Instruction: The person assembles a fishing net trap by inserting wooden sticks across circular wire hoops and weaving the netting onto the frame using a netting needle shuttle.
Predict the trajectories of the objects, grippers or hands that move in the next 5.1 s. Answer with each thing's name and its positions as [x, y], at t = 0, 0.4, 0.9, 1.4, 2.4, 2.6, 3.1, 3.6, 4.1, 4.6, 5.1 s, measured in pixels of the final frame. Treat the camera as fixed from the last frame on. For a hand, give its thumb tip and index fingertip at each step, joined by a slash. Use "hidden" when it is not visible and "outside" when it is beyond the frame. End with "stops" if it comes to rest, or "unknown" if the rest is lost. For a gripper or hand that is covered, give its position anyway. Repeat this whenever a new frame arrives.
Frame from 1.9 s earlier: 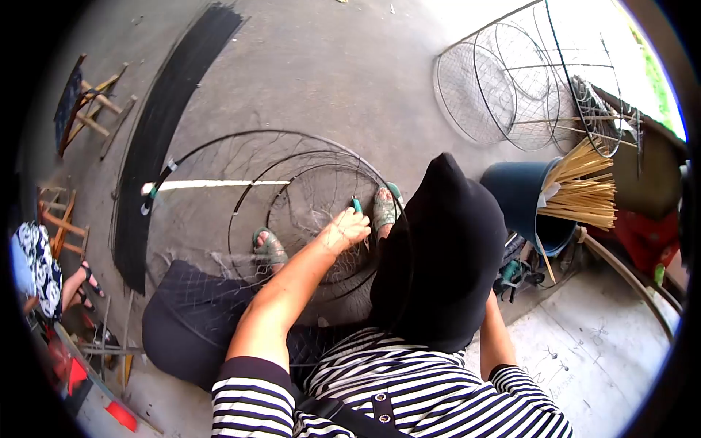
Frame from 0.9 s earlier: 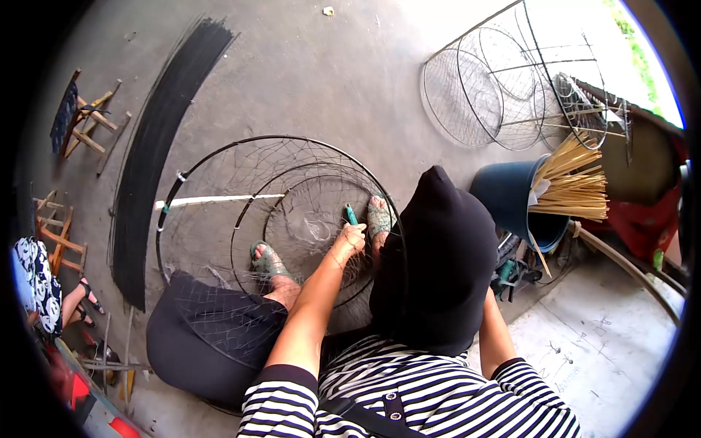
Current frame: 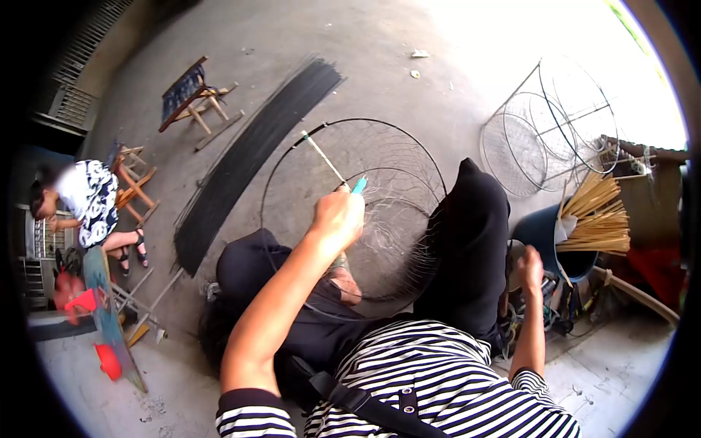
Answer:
wire hoop net trap: [356, 214] [356, 214] [362, 218] [370, 212] [344, 143] [347, 138] [357, 136] [364, 133] stops
green netting needle shuttle: [359, 186] [380, 286] [327, 144] [355, 135] [426, 161] [420, 156] [449, 152] [458, 158] [467, 158] [465, 162] [463, 156]
left hand: [353, 212]/[351, 213] [373, 355]/[383, 355] [275, 251]/[260, 237] [276, 251]/[283, 243] [297, 214]/[296, 211] [312, 207]/[312, 207] [320, 215]/[321, 207] [329, 211]/[336, 205] [321, 207]/[331, 205] [337, 233]/[329, 223] [376, 209]/[374, 208]
right hand: [522, 257]/[527, 247] [384, 315]/[358, 300] [333, 137]/[313, 123] [368, 136]/[363, 127] [403, 185]/[407, 176] [398, 177]/[400, 171] [426, 172]/[423, 164] [431, 175]/[431, 163] [443, 170]/[449, 154] [438, 171]/[433, 169] [445, 167]/[443, 163]

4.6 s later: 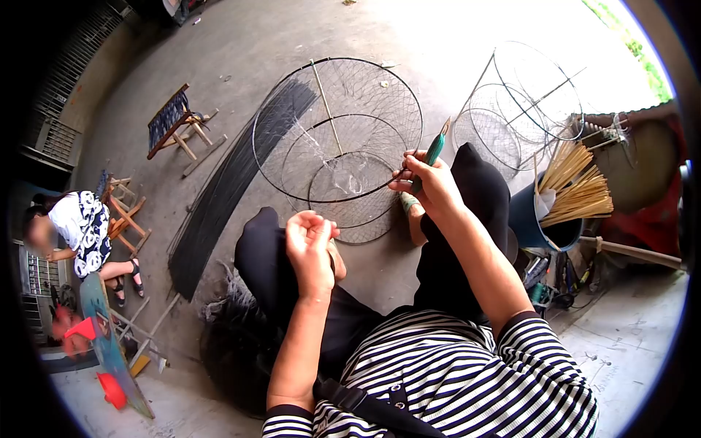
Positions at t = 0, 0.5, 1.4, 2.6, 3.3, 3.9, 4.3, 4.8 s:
wire hoop net trap: [338, 142] [359, 138] [391, 130] [394, 129] [382, 137] [370, 127] [337, 152] [329, 162]
green netting needle shuttle: [435, 150] [442, 147] [577, 176] [567, 154] [576, 151] [565, 151] [567, 159] [583, 248]
thin bamboo stick: hidden hidden hidden [559, 155] [565, 166] [553, 174] [539, 185] [403, 272]
left hand: [325, 221]/[317, 214] [357, 195]/[354, 192] [367, 184]/[366, 184] [372, 181]/[371, 181] [362, 189]/[360, 189] [360, 183]/[359, 183] [349, 189]/[350, 184] [343, 194]/[350, 184]
right hand: [408, 156]/[404, 156] [415, 152]/[413, 151] [565, 170]/[566, 169] [555, 148]/[556, 147] [570, 147]/[572, 147] [551, 148]/[552, 149] [659, 134]/[652, 124] [510, 220]/[475, 213]

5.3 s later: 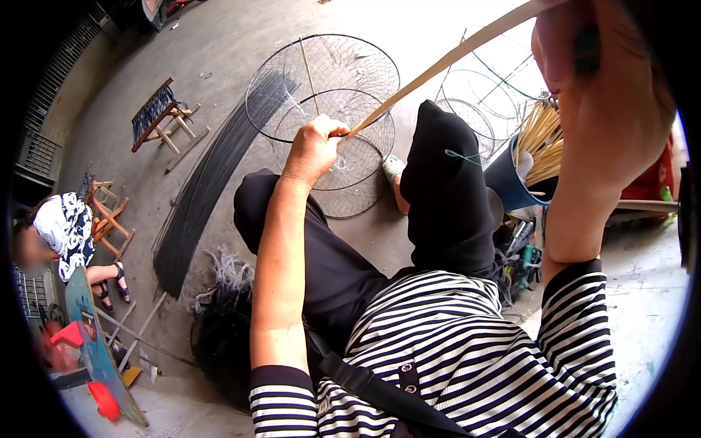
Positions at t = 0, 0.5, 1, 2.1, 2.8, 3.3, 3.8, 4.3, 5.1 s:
wire hoop net trap: [325, 115] [325, 117] [318, 116] [346, 121] [328, 117] [329, 108] [329, 95] stops
green netting needle shuttle: [586, 49] [349, 108] [350, 49] [369, 172] [352, 200] [380, 166] [371, 158] [373, 151] [384, 141]
thin bamboo stick: [449, 59] [346, 152] [343, 120] [378, 230] [331, 184] [342, 167] [355, 162] [356, 162] [362, 158]
left hand: [339, 138]/[345, 130] [339, 142]/[346, 141] [340, 140]/[344, 131] [383, 211]/[387, 198] [347, 183]/[347, 179] [352, 178]/[349, 179] [342, 142]/[345, 133] [339, 145]/[344, 132] [334, 148]/[337, 140]
right hand: [615, 20]/[587, 20] [328, 124]/[334, 118] [323, 65]/[329, 68] [353, 168]/[347, 172] [339, 191]/[337, 189] [365, 166]/[366, 162] [349, 161]/[352, 157] [350, 155]/[352, 153] [358, 144]/[362, 145]

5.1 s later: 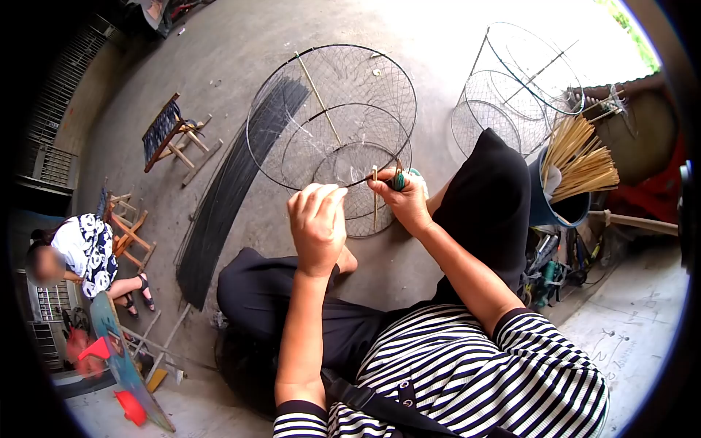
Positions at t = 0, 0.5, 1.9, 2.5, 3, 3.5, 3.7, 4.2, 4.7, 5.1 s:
green netting needle shuttle: [399, 180] [395, 190] [491, 103] [381, 176] [517, 155] [594, 175] [566, 176] [522, 170] [376, 206] [372, 195]
thin bamboo stick: [375, 199] [368, 198] [358, 206] [359, 212] [362, 206] [370, 210] [369, 210] [367, 208] [364, 201] [366, 200]
left hand: [341, 200]/[343, 192] [347, 181]/[350, 172] [348, 177]/[340, 174] [354, 188]/[352, 181] [350, 181]/[349, 178] [352, 180]/[350, 178] [347, 180]/[347, 177] [346, 181]/[347, 177] stops
right hand: [370, 184]/[374, 183] [371, 188]/[374, 182] [466, 92]/[455, 95] [366, 172]/[372, 194] [511, 134]/[507, 156] [607, 164]/[600, 165] [565, 168]/[556, 164] [500, 187]/[493, 184] [385, 225]/[394, 215] [379, 211]/[385, 202]

